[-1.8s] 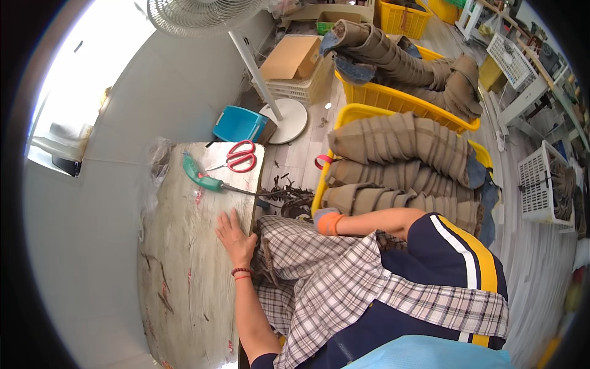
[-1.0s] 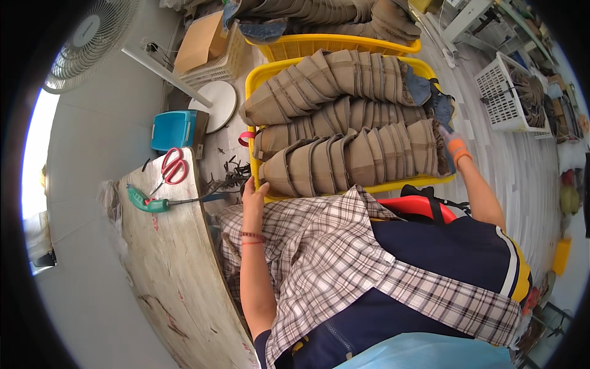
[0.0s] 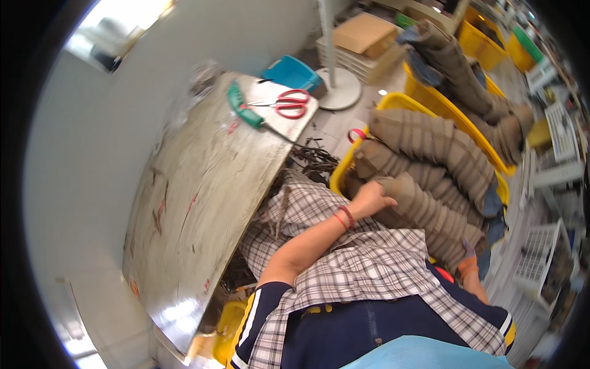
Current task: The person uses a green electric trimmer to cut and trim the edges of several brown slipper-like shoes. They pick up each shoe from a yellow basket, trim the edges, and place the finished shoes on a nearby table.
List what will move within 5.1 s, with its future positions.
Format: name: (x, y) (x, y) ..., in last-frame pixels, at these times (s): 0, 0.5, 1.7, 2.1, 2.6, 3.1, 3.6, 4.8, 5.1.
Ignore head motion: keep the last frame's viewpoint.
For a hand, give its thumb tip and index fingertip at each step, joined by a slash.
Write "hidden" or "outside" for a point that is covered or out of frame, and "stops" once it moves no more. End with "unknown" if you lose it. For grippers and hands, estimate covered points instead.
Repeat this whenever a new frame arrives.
green electric trimmer: (242, 107) (242, 107) (242, 107) (255, 85) (258, 80) (254, 171) (279, 192) (271, 217) (263, 230)
stack of nested brown shoe uppers: (419, 212) (424, 220) (181, 198) (175, 205) (182, 185) stops
brown fur-lined shoe upper: hidden hidden hidden hidden (170, 327) (185, 276) (207, 241) (197, 244) (186, 260)
brown fur-lined shoe upper: hidden hidden hidden hidden (196, 343) (209, 309) (222, 278) (227, 280) (225, 294)
left hand: (396, 205)/(386, 194) (391, 196)/(396, 185) (200, 299)/(196, 290) (204, 294)/(193, 290) (195, 357)/(188, 351) (197, 337)/(189, 323) (204, 302)/(200, 290) (216, 305)/(207, 288) (234, 311)/(211, 302)
right hand: (464, 240)/(457, 237) (476, 239)/(469, 232) (201, 140)/(208, 138) (264, 102)/(268, 86) (267, 91)/(271, 89) (273, 178)/(275, 164) (302, 198)/(289, 173) (295, 224)/(282, 198) (287, 240)/(273, 213)

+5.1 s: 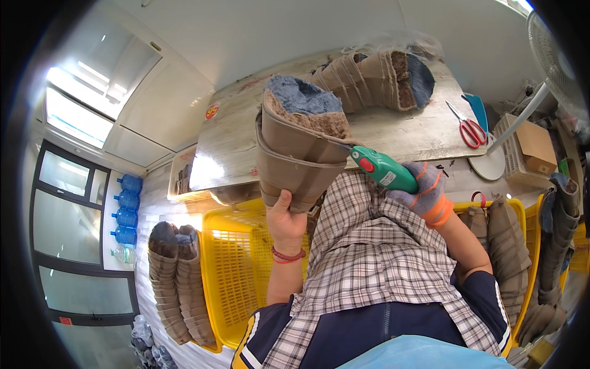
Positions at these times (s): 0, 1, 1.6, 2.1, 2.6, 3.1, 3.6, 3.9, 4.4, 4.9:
green electric trimmer: (383, 170) (380, 148) (425, 151) (416, 179) (406, 168) (407, 152) (404, 161) (399, 163) (386, 164) (384, 154)
brown fur-lined shoe upper: (304, 120) (297, 89) (275, 150) (228, 129) (243, 76) (255, 84) stops
brown fur-lined shoe upper: (295, 175) (297, 153) (249, 201) (195, 166) (208, 91) (301, 127) (320, 133) (322, 135) (315, 120) (313, 111)
left hand: (284, 192)/(274, 168) (322, 204)/(319, 186) (237, 209)/(234, 189) (179, 178)/(183, 165) (186, 89)/(194, 84) (251, 137)/(261, 125) (275, 136)/(289, 125) (276, 136)/(289, 125) (276, 143)/(282, 123) (325, 156)/(313, 133)
right hand: (387, 197)/(400, 170) (383, 175)/(392, 161) (430, 168)/(429, 169) (420, 198)/(423, 193) (406, 186)/(414, 173) (408, 171)/(424, 146) (406, 182)/(420, 153) (402, 183)/(416, 154) (387, 189)/(401, 160) (381, 181)/(396, 155)

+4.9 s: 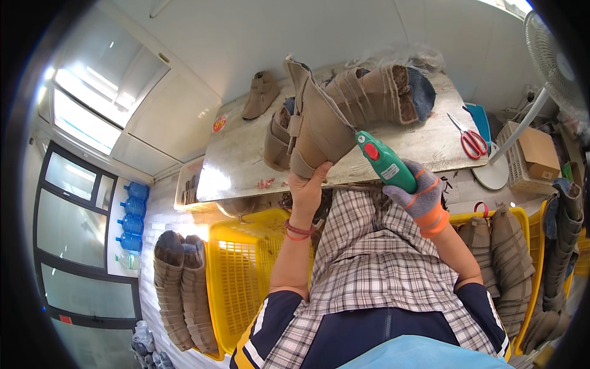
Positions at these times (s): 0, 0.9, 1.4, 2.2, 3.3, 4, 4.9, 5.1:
green electric trimmer: (385, 163) (435, 150) (428, 181) (441, 183) (466, 195) (455, 195) (458, 198) (456, 194)
brown fur-lined shoe upper: (262, 95) (262, 95) (262, 95) (262, 95) (257, 139) (250, 149) hidden hidden
brown fur-lined shoe upper: (315, 122) (306, 154) (234, 182) (208, 147) (208, 147) (199, 172) (266, 118) (259, 111)
left hand: (327, 166)/(316, 143) (259, 185)/(270, 182) (199, 217)/(215, 209) (217, 122)/(215, 127) (228, 152)/(233, 145) (203, 186)/(196, 186) (263, 140)/(253, 132) (243, 124)/(236, 121)
right hand: (383, 191)/(398, 165) (435, 169)/(434, 168) (431, 198)/(433, 198) (444, 196)/(446, 202) (462, 210)/(468, 213) (456, 206)/(457, 214) stops

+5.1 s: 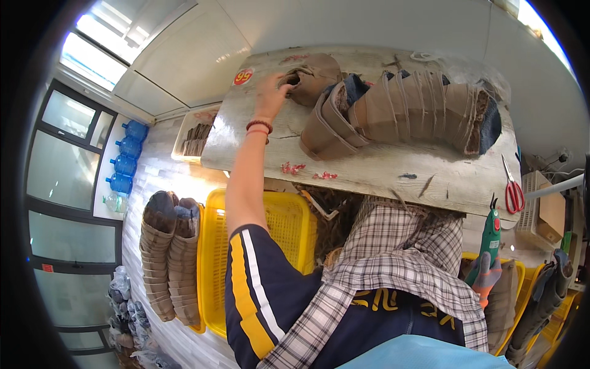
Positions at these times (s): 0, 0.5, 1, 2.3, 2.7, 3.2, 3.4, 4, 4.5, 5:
green electric trimmer: (490, 238) (479, 220) (448, 238) (456, 242) (452, 240) (458, 230) (461, 224) (478, 209) (484, 228) (489, 227)
brown fur-lined shoe upper: (321, 134) (344, 136) (273, 180) hidden (406, 178) (416, 167) (411, 158) (425, 173) (273, 117) (320, 76)
left hand: (291, 88)/(282, 83) (342, 157)/(339, 153) (221, 216)/(231, 201) unknown
right hand: (486, 253)/(484, 253) (476, 239)/(477, 231) (444, 258)/(461, 234) (451, 258)/(478, 236) (445, 261)/(469, 236) (449, 256)/(466, 229) (452, 250)/(467, 225) (471, 234)/(474, 220) (481, 245)/(480, 241) (484, 245)/(484, 244)

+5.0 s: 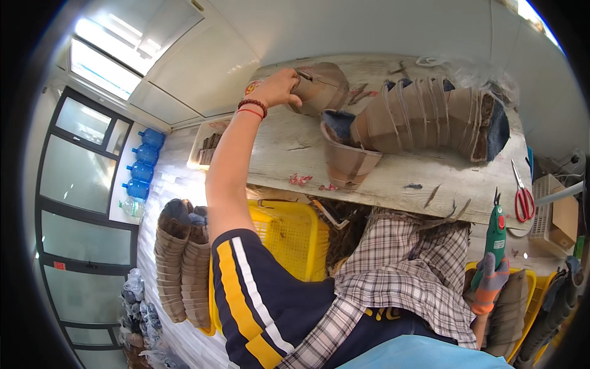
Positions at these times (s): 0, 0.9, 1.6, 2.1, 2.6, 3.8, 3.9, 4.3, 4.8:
green electric trimmer: (496, 235) (475, 216) (442, 249) (449, 244) (438, 246) (438, 239) (438, 236) (444, 227) (465, 209)
brown fur-lined shoe upper: (319, 88) (316, 69) stops
brown fur-lined shoe upper: (348, 152) (346, 153) (352, 209) (385, 200) (394, 197) (403, 192) (400, 191) (381, 172) (408, 183)
left hand: (297, 99)/(291, 80) (338, 168)/(336, 161) (285, 203)/(297, 192) (321, 189)/(335, 181) (331, 192)/(346, 178) (361, 218)/(360, 188) (367, 222)/(365, 192) (391, 218)/(392, 207) (385, 228)/(392, 210)
right hand: (490, 255)/(490, 253) (472, 238)/(476, 228) (442, 264)/(465, 239) (447, 259)/(471, 236) (435, 262)/(460, 237) (432, 264)/(453, 233) (432, 263)/(452, 231) (435, 257)/(454, 226) (460, 239)/(467, 219)

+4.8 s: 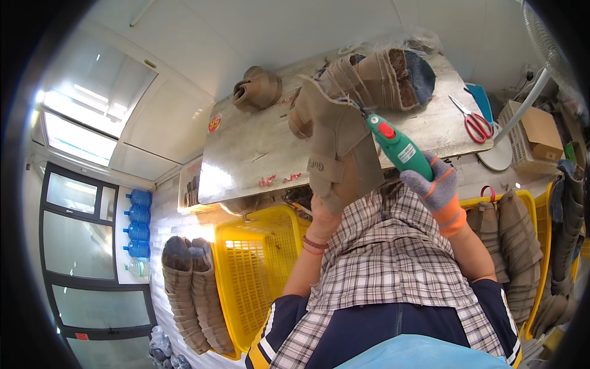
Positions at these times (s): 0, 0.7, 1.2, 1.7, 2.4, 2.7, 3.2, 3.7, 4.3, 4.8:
green electric trimmer: (399, 148) (433, 180) (445, 174) (460, 171) (458, 174) (453, 170) (452, 174) stops
brown fur-lined shoe upper: (339, 148) (239, 176) (244, 83) (259, 77) (259, 79) (239, 91) (245, 106) (230, 113) (247, 107) (228, 119)
left hand: (340, 197)/(338, 178) (194, 195)/(201, 186) (239, 98)/(228, 88) (261, 72)/(246, 57) (255, 87)/(244, 61) (256, 120)/(251, 121) (260, 127)/(253, 131) (237, 132)/(237, 139) (266, 124)/(261, 130) (232, 133)/(231, 132)
right hand: (403, 176)/(409, 158) (435, 202)/(441, 186) (446, 197)/(452, 183) (461, 190)/(468, 178) (458, 196)/(463, 186) (451, 192)/(458, 179) (451, 196)/(457, 186) stops

